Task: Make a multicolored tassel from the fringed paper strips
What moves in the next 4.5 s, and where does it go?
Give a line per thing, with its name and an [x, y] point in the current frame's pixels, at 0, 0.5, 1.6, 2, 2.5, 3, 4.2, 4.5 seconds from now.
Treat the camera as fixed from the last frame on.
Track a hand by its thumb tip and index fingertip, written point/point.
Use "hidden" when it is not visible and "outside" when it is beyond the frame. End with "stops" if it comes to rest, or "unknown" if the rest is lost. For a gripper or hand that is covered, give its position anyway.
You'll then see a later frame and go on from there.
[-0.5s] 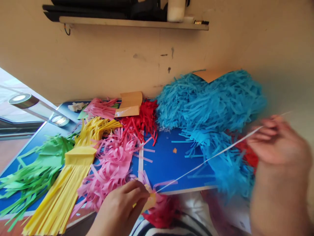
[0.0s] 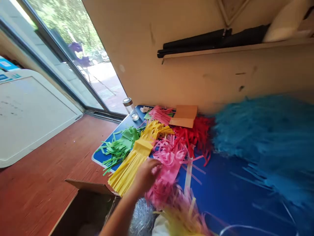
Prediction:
green fringed paper sheet: [125, 142] [127, 138] [126, 146] [107, 120] [113, 109] [165, 127] [224, 175] [230, 173]
left hand: [160, 167]/[163, 166] [130, 143]/[128, 140] [125, 144]/[124, 144] [87, 99]/[88, 98] [144, 102]/[145, 109] [157, 134]/[161, 133] [196, 173]/[202, 170] [203, 177]/[207, 171]

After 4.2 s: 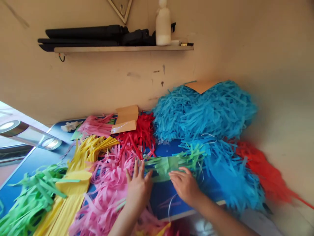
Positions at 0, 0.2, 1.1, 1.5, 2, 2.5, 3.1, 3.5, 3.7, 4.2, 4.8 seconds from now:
green fringed paper sheet: [167, 167] [168, 164] [163, 169] [157, 174] [160, 173] [160, 170] [161, 170] [164, 168] [159, 168] stops
right hand: [172, 183]/[168, 181] [175, 171]/[171, 173] [173, 183]/[169, 185] [162, 187]/[157, 187] [174, 173]/[172, 177] [168, 165]/[169, 167] [170, 164]/[170, 166] [174, 160]/[174, 159] [170, 174]/[165, 171] [167, 169]/[167, 169] [167, 160]/[171, 163]

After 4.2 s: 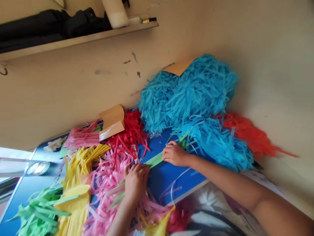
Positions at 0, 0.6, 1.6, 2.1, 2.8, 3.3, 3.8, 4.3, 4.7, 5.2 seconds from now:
green fringed paper sheet: [155, 161] [155, 160] [156, 159] [157, 159] [156, 158] [157, 158] [158, 157] [157, 158] [155, 158] [169, 194]
left hand: [148, 167]/[151, 167] [147, 162]/[145, 168] [147, 168]/[149, 168] [148, 163]/[147, 167] [153, 161]/[154, 161] [150, 164]/[153, 164] [149, 161]/[148, 164] [153, 162]/[157, 160] [150, 161]/[155, 162] [149, 184]/[154, 179]
right hand: [163, 160]/[163, 160] [162, 152]/[166, 153] [162, 154]/[165, 156] [165, 151]/[168, 151] [159, 154]/[162, 154] [162, 154]/[164, 155] [165, 151]/[167, 151] [161, 155]/[162, 155] [156, 160]/[157, 159] [153, 185]/[157, 183]

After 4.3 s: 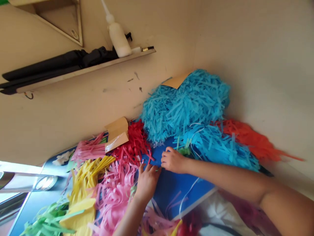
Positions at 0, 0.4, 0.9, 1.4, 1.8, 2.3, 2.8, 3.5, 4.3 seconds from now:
green fringed paper sheet: [161, 167] [159, 167] [174, 202] [169, 208] [159, 202] [156, 189] [153, 203] [154, 203] [158, 202]
left hand: [157, 172]/[162, 169] [154, 171]/[159, 171] [154, 193]/[159, 188] [159, 191]/[161, 186] [156, 193]/[157, 191] [158, 196]/[162, 195] [148, 193]/[148, 195] [150, 182]/[152, 180] [158, 183]/[160, 183]
right hand: [165, 164]/[166, 165] [160, 169]/[162, 168] [158, 192]/[162, 192] [157, 185]/[160, 183] [157, 190]/[161, 187] [162, 192]/[165, 188] [162, 157]/[160, 157] [158, 170]/[158, 169] [163, 179]/[161, 174]

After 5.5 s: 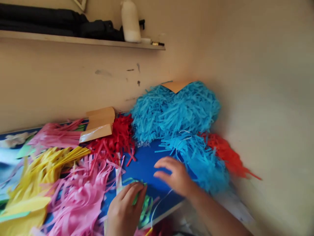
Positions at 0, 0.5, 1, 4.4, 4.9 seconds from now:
white string: [178, 156] [185, 173] [143, 184] [188, 147] [188, 147]
green fringed paper sheet: [145, 206] [140, 209] [142, 215] hidden hidden
orange fringed paper sheet: [227, 155] [227, 155] [227, 155] [232, 146] [246, 145]
left hand: [143, 188]/[144, 187] [139, 189]/[136, 184] [139, 193]/[134, 190] unknown
right hand: [160, 163]/[159, 160] [184, 140]/[181, 141] [147, 184]/[145, 191] [240, 142]/[237, 141] [246, 130]/[242, 134]

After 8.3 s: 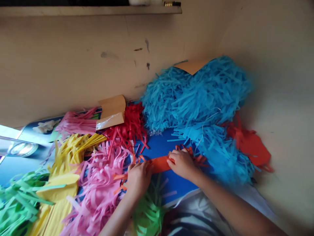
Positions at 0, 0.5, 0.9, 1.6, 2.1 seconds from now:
left hand: [150, 165]/[151, 164] [151, 163]/[150, 164] [151, 162]/[148, 160] [152, 166]/[157, 165] [153, 162]/[152, 164]
right hand: [169, 160]/[170, 162] [171, 158]/[172, 162] [171, 156]/[174, 158] [170, 166]/[169, 161] [168, 156]/[171, 157]

